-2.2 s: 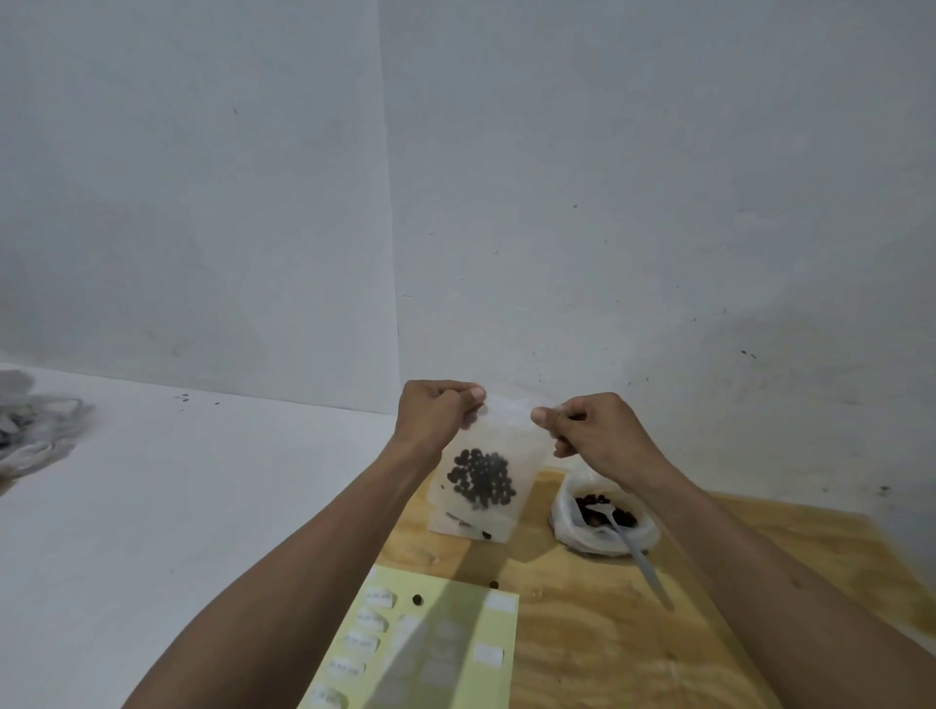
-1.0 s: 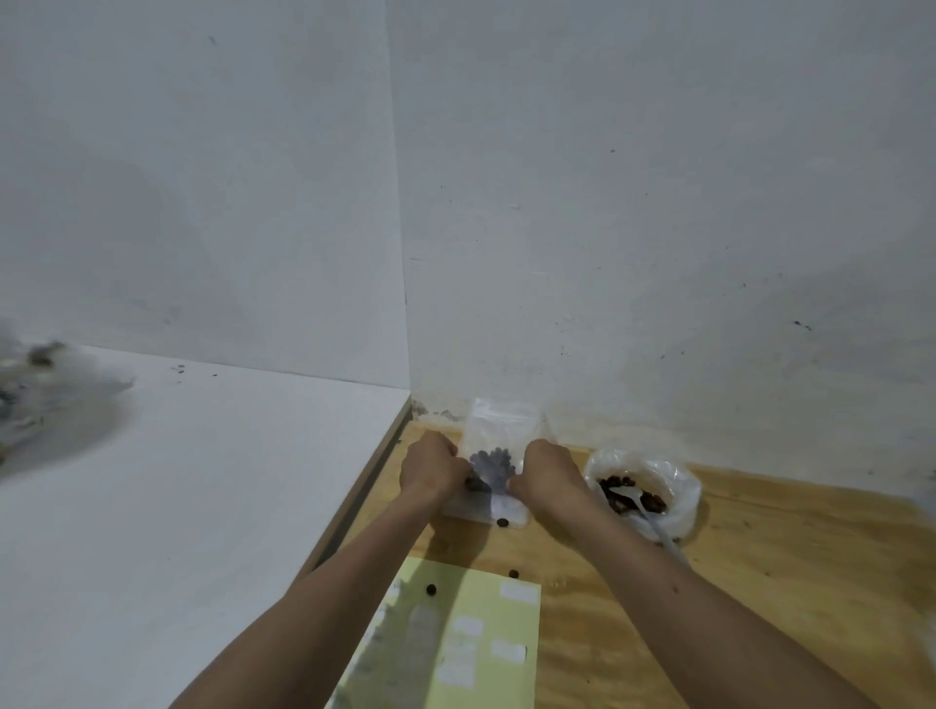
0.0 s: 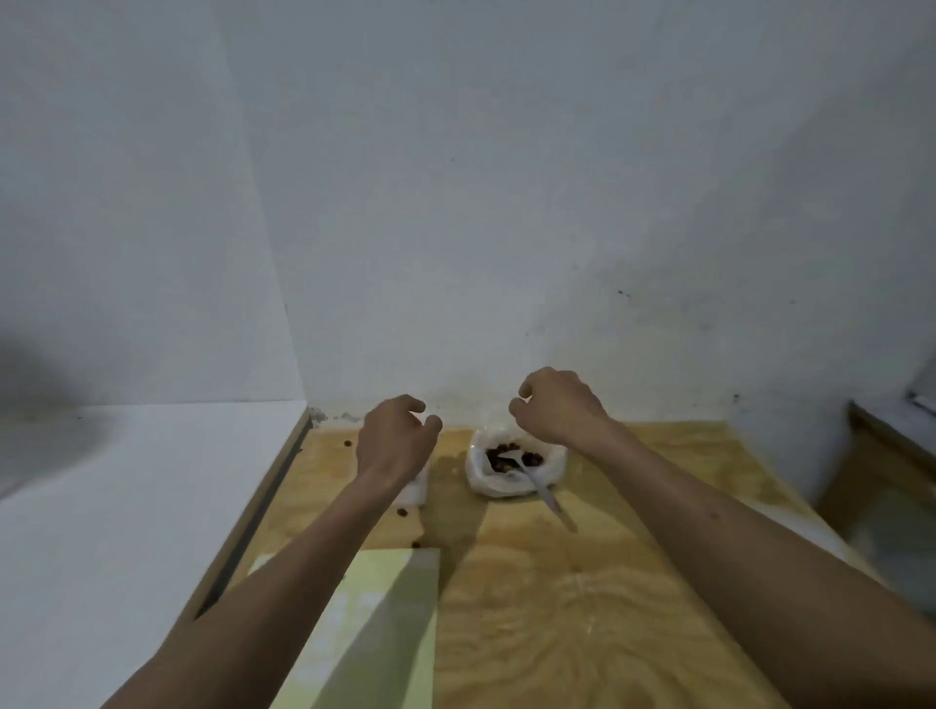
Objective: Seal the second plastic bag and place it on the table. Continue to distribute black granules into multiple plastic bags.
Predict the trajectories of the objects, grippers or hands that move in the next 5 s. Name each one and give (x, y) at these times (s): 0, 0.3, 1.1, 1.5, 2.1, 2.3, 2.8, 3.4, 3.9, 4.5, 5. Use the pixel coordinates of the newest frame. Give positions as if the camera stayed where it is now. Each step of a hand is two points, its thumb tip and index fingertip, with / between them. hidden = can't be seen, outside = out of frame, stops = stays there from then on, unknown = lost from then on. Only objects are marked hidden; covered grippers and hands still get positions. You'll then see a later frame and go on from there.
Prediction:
clear zip bag: (804, 529) (804, 529) (817, 556) (663, 443) (475, 381) (465, 385) (473, 387) (484, 368) (492, 376) (496, 398) (451, 490)
metal spoon: (537, 484) (537, 484) (537, 484) (537, 484) (537, 484) (537, 484) (537, 484) (537, 484) (537, 484) (537, 484) (540, 458)
left hand: (435, 416)/(422, 406) (654, 463)/(631, 450) (713, 532)/(731, 531) (579, 406)/(585, 403) (462, 367)/(463, 376) (445, 389)/(456, 394) (456, 393)/(463, 406) (507, 434)/(475, 324) (509, 427)/(474, 362) (517, 436)/(487, 371) (517, 447)/(466, 418)
right hand: (519, 403)/(531, 401) (721, 468)/(741, 483) (788, 509)/(814, 484) (678, 405)/(671, 405) (467, 395)/(474, 399) (466, 392)/(476, 405) (511, 380)/(492, 384) (482, 395)/(484, 373) (511, 377)/(508, 377) (510, 401)/(507, 405) (553, 477)/(539, 467)

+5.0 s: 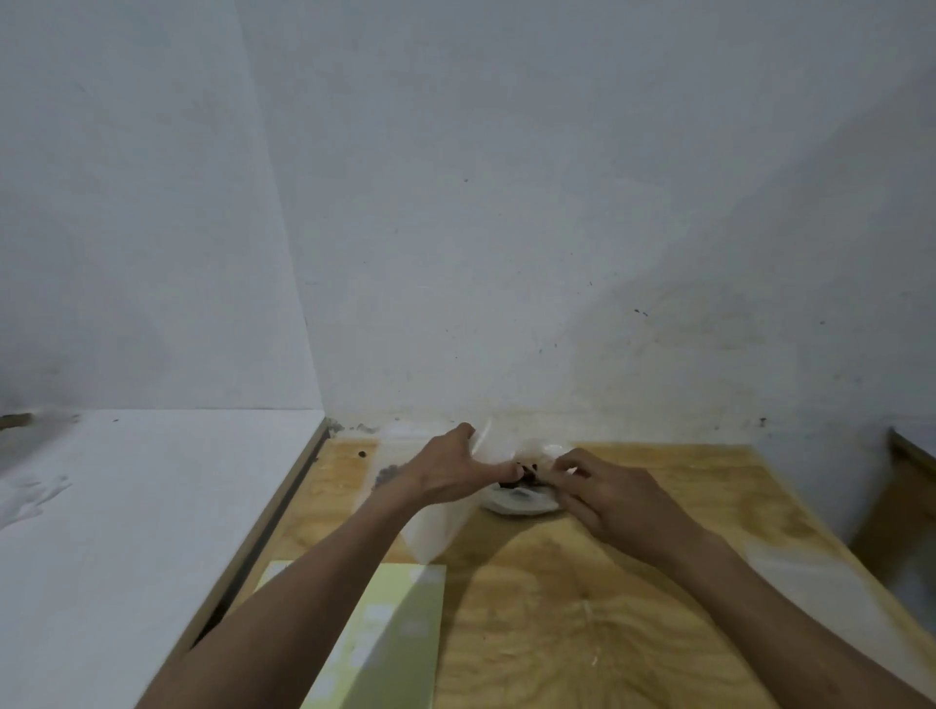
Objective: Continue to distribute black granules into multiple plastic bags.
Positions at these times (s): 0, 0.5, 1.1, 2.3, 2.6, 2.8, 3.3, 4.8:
clear zip bag: (446, 507) (479, 488) (446, 489) (419, 476) (463, 487) (481, 476) (451, 487) (460, 497)
metal spoon: (544, 477) (574, 473) (583, 422) (563, 401) (583, 453) (584, 462) (599, 454) (581, 460)
left hand: (520, 465)/(472, 433) (544, 435)/(497, 416) (501, 451)/(471, 422) (475, 419)/(436, 401) (535, 452)/(510, 448) (545, 440)/(520, 445) (513, 448)/(479, 419) (531, 455)/(492, 426)
right hand: (556, 497)/(542, 485) (612, 456)/(602, 488) (632, 401)/(615, 425) (605, 365)/(603, 393) (608, 415)/(615, 440) (624, 428)/(627, 459) (635, 437)/(628, 474) (621, 442)/(612, 478)

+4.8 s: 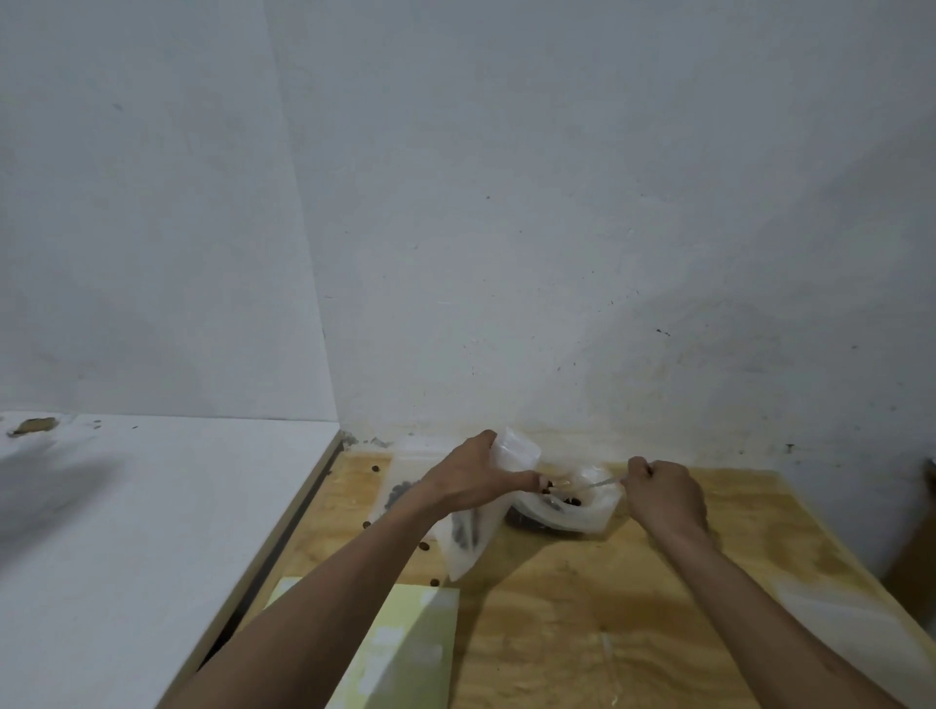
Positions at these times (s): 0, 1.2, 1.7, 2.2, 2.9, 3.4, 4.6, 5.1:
clear zip bag: (475, 517) (471, 481) (473, 479) (482, 470) (484, 484) (460, 485) (419, 482) (424, 490)
metal spoon: (600, 482) (577, 492) (578, 531) stops
left hand: (549, 478)/(509, 445) (515, 412)/(482, 411) (525, 408)/(483, 397) (467, 395)/(486, 407) (481, 405)/(487, 415) (444, 407)/(451, 413) (386, 481)/(383, 479) (403, 482)/(390, 493)
right hand: (642, 466)/(632, 503) (602, 507)/(594, 500) (621, 503)/(594, 484) (529, 427)/(529, 431) (493, 414)/(497, 423) (497, 429)/(502, 439) (438, 480)/(448, 492) (449, 488)/(457, 505)

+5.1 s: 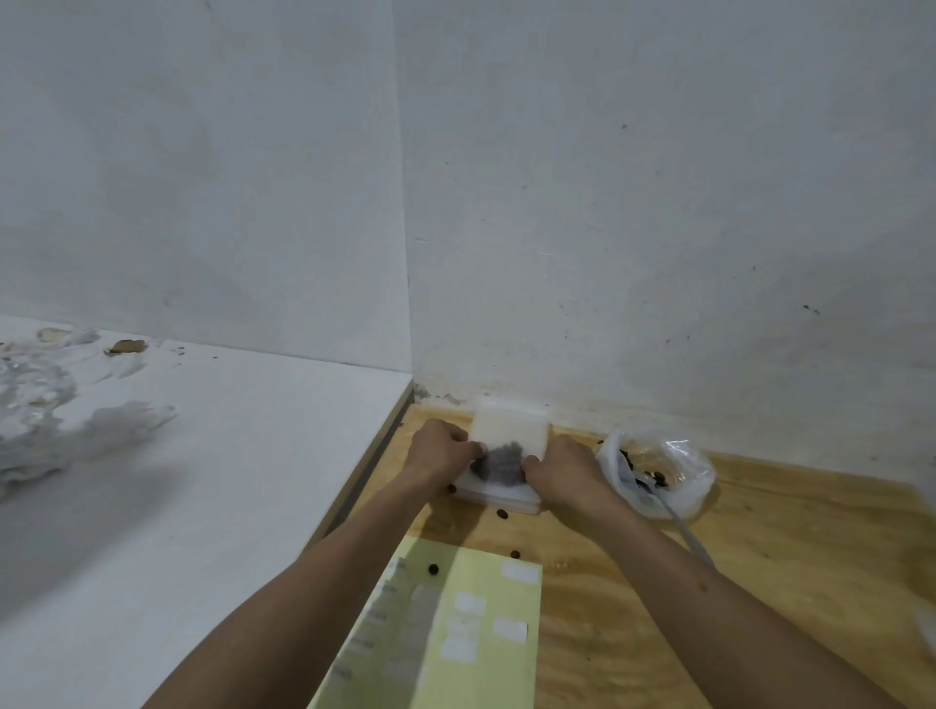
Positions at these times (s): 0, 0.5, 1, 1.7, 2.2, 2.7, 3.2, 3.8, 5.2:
clear zip bag: outside outside outside outside outside (706, 428) (650, 415) (644, 426) (650, 413)
left hand: (483, 445)/(469, 455) (528, 409)/(517, 398) (927, 601)/(903, 588) (931, 636)/(880, 591) outside (653, 417)/(660, 396) (670, 409)/(635, 386) (605, 416)/(627, 427) (634, 391)/(650, 380)
right hand: (532, 458)/(543, 478) (607, 422)/(624, 445) outside outside outside (713, 386)/(699, 404) (645, 385)/(641, 393) (642, 407)/(655, 412) (643, 391)/(634, 416)

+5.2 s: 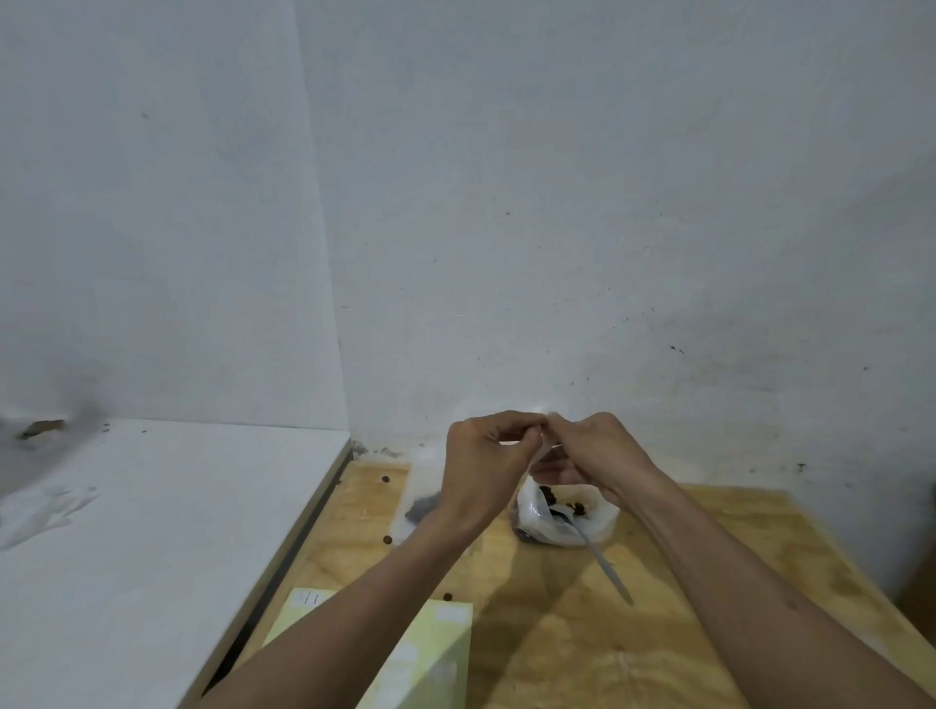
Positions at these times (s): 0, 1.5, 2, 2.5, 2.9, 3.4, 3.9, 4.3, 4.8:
clear zip bag: (538, 446) (532, 479) (474, 529) (511, 521) (492, 522) (478, 527) (460, 512) (445, 509) (496, 524)
metal spoon: (594, 551) (594, 551) (594, 551) (622, 497) (620, 499) (620, 465) (573, 428) (579, 419) (621, 484)
left hand: (531, 429)/(543, 418) (552, 502)/(533, 447) (554, 481)/(521, 452) (584, 478)/(542, 483) (571, 487)/(539, 470) (553, 489)/(520, 454) (528, 473)/(497, 455) (505, 464)/(478, 438) (572, 499)/(555, 493)
right hand: (545, 428)/(541, 451) (532, 465)/(546, 484) (625, 571)/(577, 514) (639, 485)/(648, 520) (657, 485)/(638, 513) (671, 459)/(647, 476) (618, 421)/(595, 437) (621, 416)/(601, 434) (648, 462)/(652, 500)

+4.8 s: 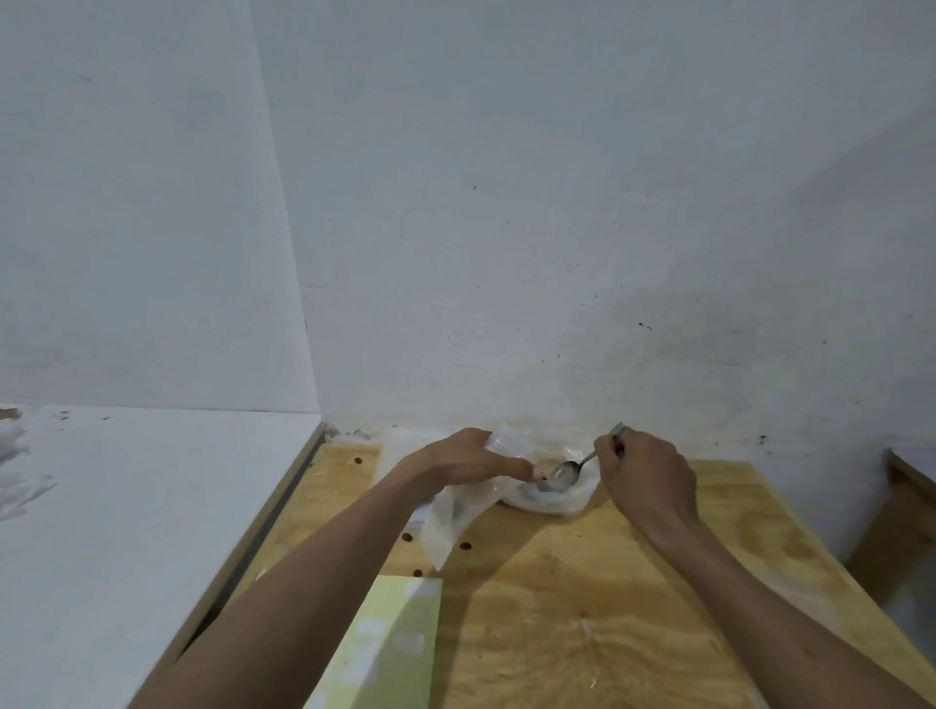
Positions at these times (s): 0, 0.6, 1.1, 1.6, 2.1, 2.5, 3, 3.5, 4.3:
clear zip bag: (465, 500) (470, 490) (462, 496) (460, 496) (463, 501) (466, 494) (460, 495) (447, 479) (456, 467)
metal spoon: (588, 458) (587, 476) (599, 417) (582, 384) (570, 451) (583, 469) (600, 432) (555, 390) (558, 487)
left hand: (539, 473)/(523, 468) (545, 458)/(524, 446) (531, 464)/(498, 423) (533, 472)/(496, 448) (538, 482)/(514, 458) (538, 475)/(520, 451) (536, 472)/(509, 441) (509, 440)/(486, 421) (511, 404)/(465, 378)
right hand: (614, 436)/(618, 473) (629, 465)/(608, 493) (648, 404)/(624, 425) (617, 367)/(623, 406) (598, 429)/(605, 468) (606, 462)/(589, 485) (647, 421)/(621, 440) (598, 382)/(576, 399) (573, 502)/(567, 501)

